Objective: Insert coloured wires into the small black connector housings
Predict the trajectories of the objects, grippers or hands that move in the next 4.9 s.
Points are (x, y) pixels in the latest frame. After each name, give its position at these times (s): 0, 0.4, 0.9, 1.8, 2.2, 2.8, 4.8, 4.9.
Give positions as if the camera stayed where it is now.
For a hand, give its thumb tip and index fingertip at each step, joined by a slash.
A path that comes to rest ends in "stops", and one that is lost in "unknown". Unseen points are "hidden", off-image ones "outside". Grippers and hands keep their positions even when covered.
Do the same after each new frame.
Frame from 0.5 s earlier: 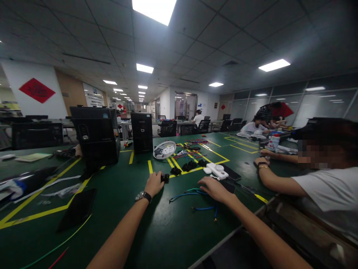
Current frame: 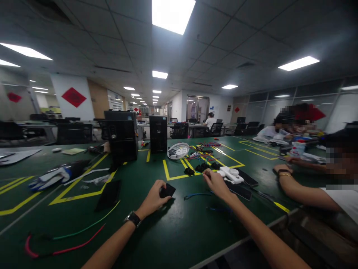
black connector housing: (167, 191) (143, 186) (146, 187) (144, 188) (141, 189) (141, 192) (127, 187) (127, 187)
yellow-green wire: (201, 174) (148, 182) (150, 184) (152, 188) (150, 192) (149, 189) (94, 220) (94, 220)
left hand: (169, 195)/(166, 190) (148, 189)/(141, 183) (148, 190)/(145, 176) (147, 185)/(148, 178) (147, 184)/(148, 180) (136, 177)/(142, 178) (149, 182)/(148, 178) (149, 182)/(150, 180)
right hand: (203, 174)/(202, 176) (154, 183)/(153, 186) (156, 187)/(156, 192) (158, 190)/(156, 193) (154, 195)/(153, 199) (153, 187)/(152, 195) (168, 170)/(170, 165) unknown

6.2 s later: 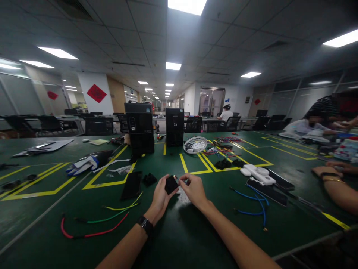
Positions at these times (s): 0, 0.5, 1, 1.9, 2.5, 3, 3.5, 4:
blue wire: (179, 179) (180, 183) (175, 187) (176, 183) stops
left hand: (166, 178)/(168, 176) (169, 179)/(170, 177) (174, 180)/(169, 176) (174, 180)/(169, 173) (173, 179)/(171, 173) (175, 181)/(171, 174) (171, 179)/(170, 174) (176, 181)/(173, 175)
right hand: (180, 181)/(179, 181) (180, 184)/(179, 184) (176, 189)/(173, 188) (175, 185)/(176, 187) (177, 185)/(177, 187) (176, 189)/(175, 188) (178, 185)/(178, 188) (178, 185)/(177, 188)

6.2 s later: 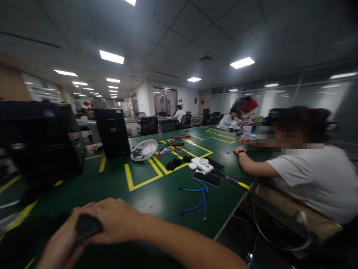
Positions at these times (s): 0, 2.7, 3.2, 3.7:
black connector housing: (87, 227) (112, 193) (124, 193) (124, 193)
black connector housing: (171, 166) (171, 166) (172, 162) (135, 198)
right hand: (86, 244)/(77, 211) (111, 207)/(107, 190) (168, 168)/(166, 165) (134, 201)/(133, 191)

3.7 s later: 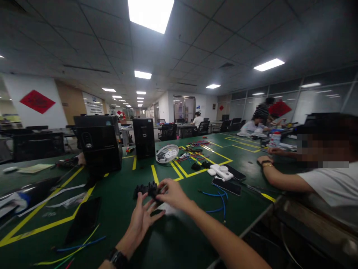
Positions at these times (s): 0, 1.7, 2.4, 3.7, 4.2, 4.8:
black connector housing: (159, 194) (138, 207) (144, 207) (143, 204) (142, 201) (135, 207)
blue wire: (215, 211) (183, 198) (183, 199) (170, 199) (171, 197) (170, 206)
left hand: (145, 195)/(150, 194) (131, 200)/(141, 195) (141, 201)/(142, 196) (144, 197)/(149, 191) (147, 201)/(149, 190) (132, 198)/(141, 194)
right hand: (159, 196)/(158, 188) (152, 201)/(149, 198) (151, 200)/(151, 201) (150, 196)/(155, 202) (150, 197)/(156, 202) (142, 207)/(145, 220)

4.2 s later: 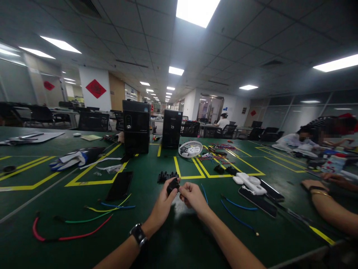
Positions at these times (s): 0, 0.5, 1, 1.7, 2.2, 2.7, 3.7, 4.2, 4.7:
black connector housing: (173, 187) (168, 190) (170, 190) (173, 189) (183, 176) (179, 176) stops
black connector housing: (219, 170) (219, 170) (219, 170) (219, 170) (219, 170) (220, 166) (168, 192) (170, 188) (166, 187)
blue wire: (204, 193) (200, 202) (202, 206) (77, 239) stops
blue wire: (240, 206) (240, 206) (240, 206) (240, 206) (240, 206) (237, 204) (231, 199) (197, 172) (170, 184)
left hand: (176, 188)/(177, 179) (164, 181)/(170, 180) unknown
right hand: (178, 186)/(182, 192) (170, 192)/(170, 205) (163, 202)/(160, 209) (175, 201)/(169, 177) (182, 182)/(180, 172) (208, 168)/(211, 163) (230, 194)/(227, 192) (199, 174)/(196, 174) (173, 184)/(169, 182)

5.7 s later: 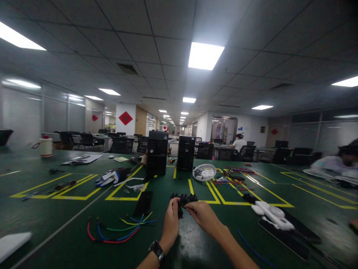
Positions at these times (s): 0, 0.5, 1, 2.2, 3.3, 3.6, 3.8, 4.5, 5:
black connector housing: (179, 208) (151, 189) (205, 199) (204, 200) hidden hidden hidden hidden hidden
black connector housing: (249, 199) (249, 199) (249, 199) (197, 219) (188, 210) (188, 206) (189, 208) (190, 209) (188, 206)
blue wire: (184, 208) (154, 222) stops
blue wire with brass tip: (253, 250) (253, 250) (253, 250) (253, 250) (202, 221) (191, 201) (193, 203) (209, 235) (194, 208)
left hand: (178, 199)/(182, 199) (140, 186)/(144, 183) (187, 201)/(185, 194) (193, 210)/(194, 206) (183, 198)/(185, 199) (184, 199)/(186, 198) (187, 202)/(189, 197) (190, 207)/(192, 198) (184, 202)/(189, 196)
right hand: (188, 208)/(181, 207) (166, 211)/(161, 201) (208, 207)/(204, 191) (197, 220)/(197, 209) (198, 196)/(197, 198) (190, 202)/(191, 202) (192, 203)/(193, 204) (194, 206)/(199, 205) (192, 204)/(195, 212)

